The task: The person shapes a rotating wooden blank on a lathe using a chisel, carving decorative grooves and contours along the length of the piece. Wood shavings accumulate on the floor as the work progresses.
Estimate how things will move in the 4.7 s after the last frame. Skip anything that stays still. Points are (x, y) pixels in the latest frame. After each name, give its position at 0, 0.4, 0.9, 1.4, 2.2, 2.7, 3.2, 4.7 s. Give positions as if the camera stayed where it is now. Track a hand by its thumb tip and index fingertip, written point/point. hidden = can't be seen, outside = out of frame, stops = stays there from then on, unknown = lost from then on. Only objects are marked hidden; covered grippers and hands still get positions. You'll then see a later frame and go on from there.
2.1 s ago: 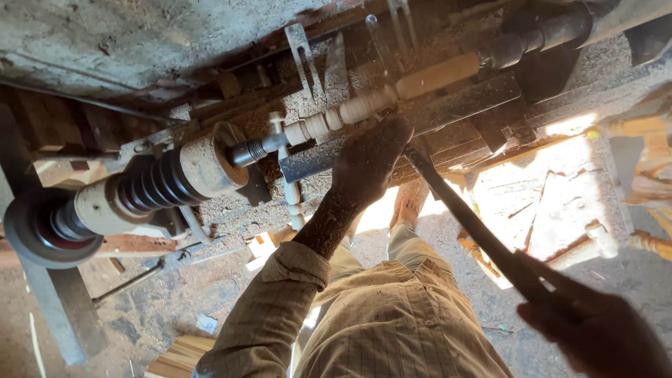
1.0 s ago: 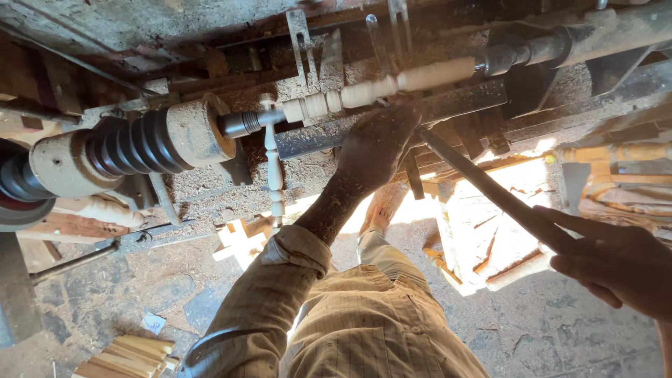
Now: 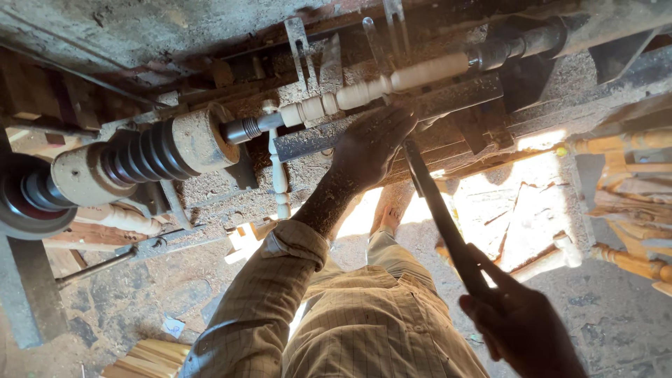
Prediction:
long metal turning chisel: (437, 208) (483, 171) (445, 207) (423, 213) (472, 166) (468, 161) (431, 192) (508, 187)
left hand: (405, 140)/(415, 118) (411, 130)/(409, 111) (409, 146)/(414, 117) (402, 142)/(411, 124) (394, 133)/(397, 110) (385, 127)/(386, 102) (377, 139)/(378, 117) (456, 135)/(469, 106)
right hand: (464, 304)/(476, 258) (547, 226)/(533, 189) (473, 284)/(481, 247) (429, 305)/(448, 256) (540, 226)/(521, 179) (529, 211)/(509, 165) (475, 264)/(468, 214) (555, 262)/(559, 228)

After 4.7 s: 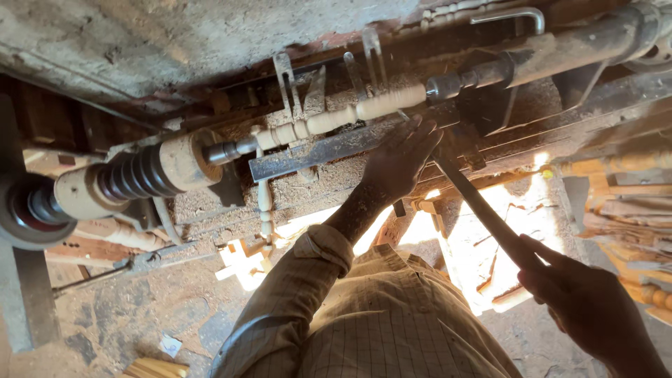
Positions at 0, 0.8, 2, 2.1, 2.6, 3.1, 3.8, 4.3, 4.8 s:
long metal turning chisel: (479, 207) (440, 225) (455, 222) (444, 230) (423, 232) (487, 193) (442, 227) (435, 228) (497, 204)
left hand: (429, 158)/(438, 132) (424, 144)/(444, 136) (406, 164)/(421, 146) (404, 164)/(422, 148) (419, 151)/(431, 142) (426, 148)/(430, 132) (420, 151)/(438, 133) (419, 148)/(440, 137) (427, 146)/(440, 134)
right hand: (526, 280)/(532, 247) (437, 297)/(464, 273) (488, 303)/(503, 273) (466, 312)/(485, 286) (407, 310)/(438, 280) (553, 265)/(550, 237) (440, 307)/(470, 281) (425, 308)/(458, 281) (547, 303)/(551, 269)

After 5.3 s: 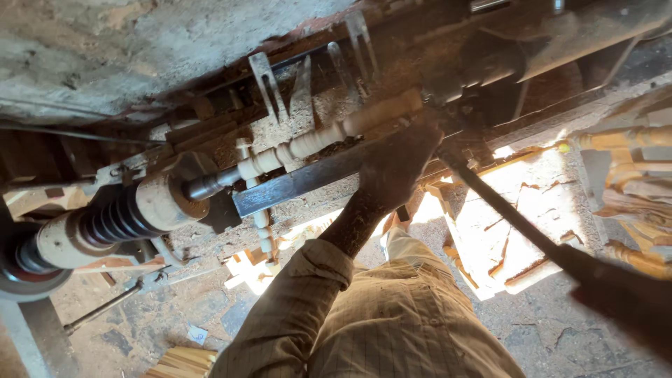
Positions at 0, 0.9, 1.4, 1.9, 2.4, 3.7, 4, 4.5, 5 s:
long metal turning chisel: (501, 207) (492, 209) (461, 231) (430, 246) (478, 226) (487, 228) (519, 199) (507, 173) (442, 232)
left hand: (427, 148)/(439, 131) (411, 154)/(415, 143) (386, 158)/(404, 146) (397, 159)/(420, 142) (410, 153)/(428, 143) (434, 155)/(449, 141) (431, 146)/(446, 128) (413, 133)/(416, 120) (400, 154)/(423, 138)
right hand: (558, 306)/(567, 265) (566, 281)/(561, 237) (511, 316)/(518, 276) (432, 330)/(464, 297) (523, 309)/(535, 269) (524, 325)/(543, 279) (589, 274)/(594, 231) (579, 246)/(566, 210) (463, 325)/(486, 286)

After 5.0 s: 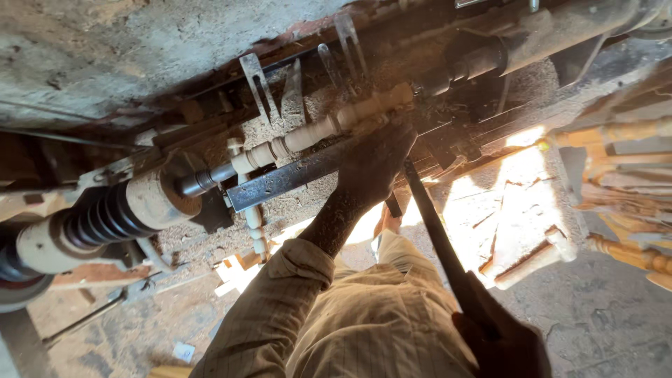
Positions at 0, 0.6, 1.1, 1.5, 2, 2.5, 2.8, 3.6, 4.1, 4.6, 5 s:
long metal turning chisel: (434, 226) (473, 218) (505, 199) (441, 231) (466, 227) (493, 176) (490, 187) (444, 225) (476, 190) (452, 207) (427, 225)
left hand: (390, 151)/(412, 134) (409, 152)/(425, 136) (423, 143)/(433, 123) (426, 146)/(432, 134) (420, 145)/(433, 131) (397, 138)/(413, 121) (403, 139)/(406, 125) (396, 157)/(403, 143) (389, 143)/(394, 132) (375, 149)/(392, 137) (384, 162)/(398, 136)
right hand: (458, 317)/(478, 277) (516, 315)/(532, 271) (565, 278)/(570, 242) (444, 322)/(473, 280) (487, 317)/(510, 274) (565, 237)/(535, 205) (563, 251)/(545, 214) (483, 318)/(498, 278) (547, 249)/(535, 205) (513, 281)/(508, 237) (453, 316)/(473, 272)

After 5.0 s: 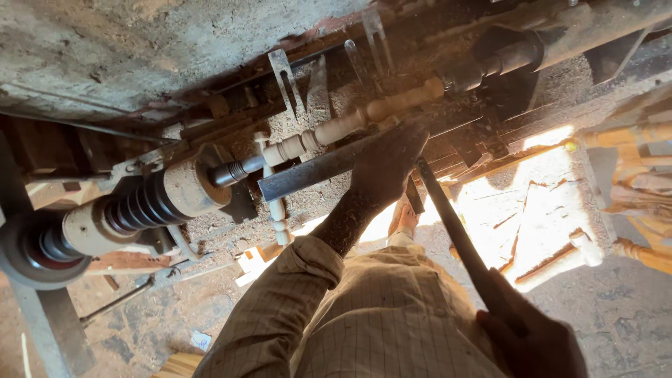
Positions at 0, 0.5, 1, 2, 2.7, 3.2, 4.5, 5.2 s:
long metal turning chisel: (452, 223) (457, 230) (506, 191) (492, 211) (521, 154) (463, 221) (525, 174) (484, 219)
left hand: (409, 158)/(425, 133) (440, 146)/(445, 135) (416, 142)/(428, 127) (436, 146)/(446, 130) (423, 133)/(424, 119) (414, 150)/(436, 129) (426, 129)/(439, 118) (442, 143)/(457, 119)
right hand: (476, 314)/(496, 272) (463, 320)/(490, 277) (581, 259)/(575, 221) (536, 307)/(549, 265) (594, 216)/(579, 184) (495, 320)/(514, 277) (600, 236)/(581, 195) (500, 306)/(528, 266)

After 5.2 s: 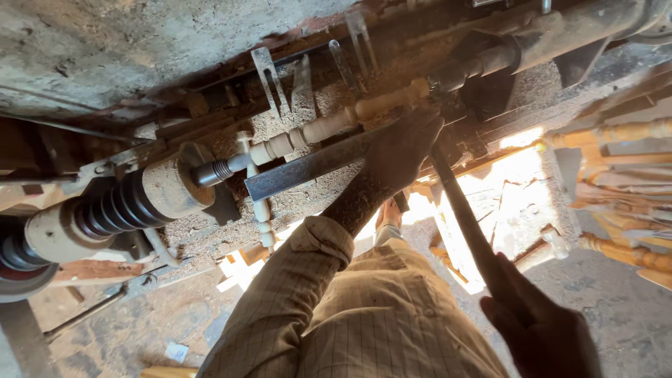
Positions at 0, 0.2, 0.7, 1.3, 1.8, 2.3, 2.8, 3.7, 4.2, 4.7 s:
long metal turning chisel: (465, 215) (448, 220) (478, 194) (485, 148) (484, 153) (502, 145) (505, 175) (447, 213) (459, 212) (501, 173)
left hand: (423, 143)/(438, 120) (432, 140)/(442, 123) (410, 142)/(419, 127) (379, 133)/(391, 112) (380, 128)/(384, 112) (399, 123)/(404, 106) (417, 122)/(434, 105) (432, 131)/(444, 117) (427, 128)/(437, 113) (403, 129)/(422, 105)
right hand: (482, 298)/(506, 259) (443, 299)/(474, 262) (534, 271)/(533, 222) (560, 185)/(534, 149) (544, 184)/(530, 162) (567, 178)/(547, 145) (568, 235)/(556, 195) (443, 294)/(473, 260) (474, 291)/(492, 256) (559, 229)/(546, 191)

